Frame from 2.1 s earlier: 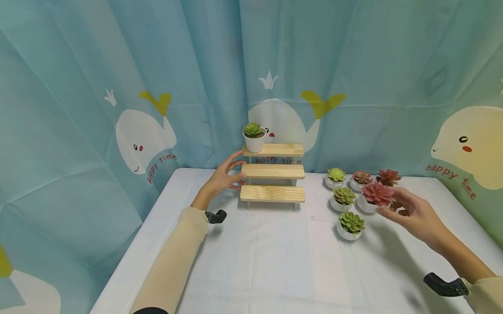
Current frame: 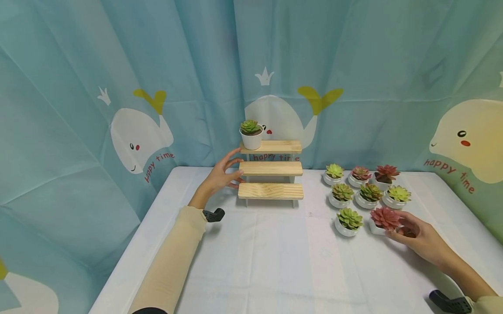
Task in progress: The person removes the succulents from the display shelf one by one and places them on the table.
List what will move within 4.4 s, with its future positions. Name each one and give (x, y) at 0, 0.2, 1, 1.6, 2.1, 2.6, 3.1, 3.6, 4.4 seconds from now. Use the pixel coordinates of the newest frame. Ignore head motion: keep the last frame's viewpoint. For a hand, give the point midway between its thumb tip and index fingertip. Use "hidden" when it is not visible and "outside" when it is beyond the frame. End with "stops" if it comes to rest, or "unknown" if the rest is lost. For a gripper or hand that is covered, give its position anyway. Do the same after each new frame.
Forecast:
right hand: (388, 224) (388, 224) (390, 225) (398, 223) (408, 203) (408, 171) (392, 153) (350, 138) (291, 129)

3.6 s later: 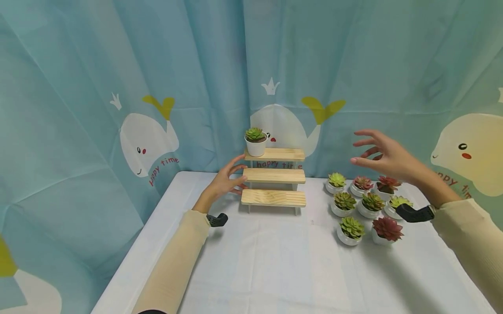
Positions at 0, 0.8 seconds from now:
right hand: (353, 147) (295, 136)

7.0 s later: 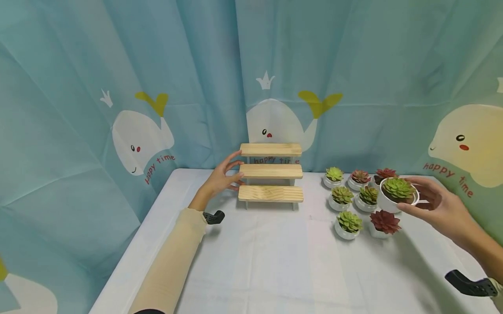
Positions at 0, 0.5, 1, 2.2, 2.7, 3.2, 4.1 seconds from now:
green succulent in white handled cup: (395, 195) (421, 208) (422, 220) (415, 224) stops
left hand: (242, 162) (242, 161) (242, 161) (242, 162) (242, 162) (240, 157) (226, 150)
right hand: (401, 193) (427, 208) (427, 218) (418, 221) (418, 220) (423, 214) (426, 182)

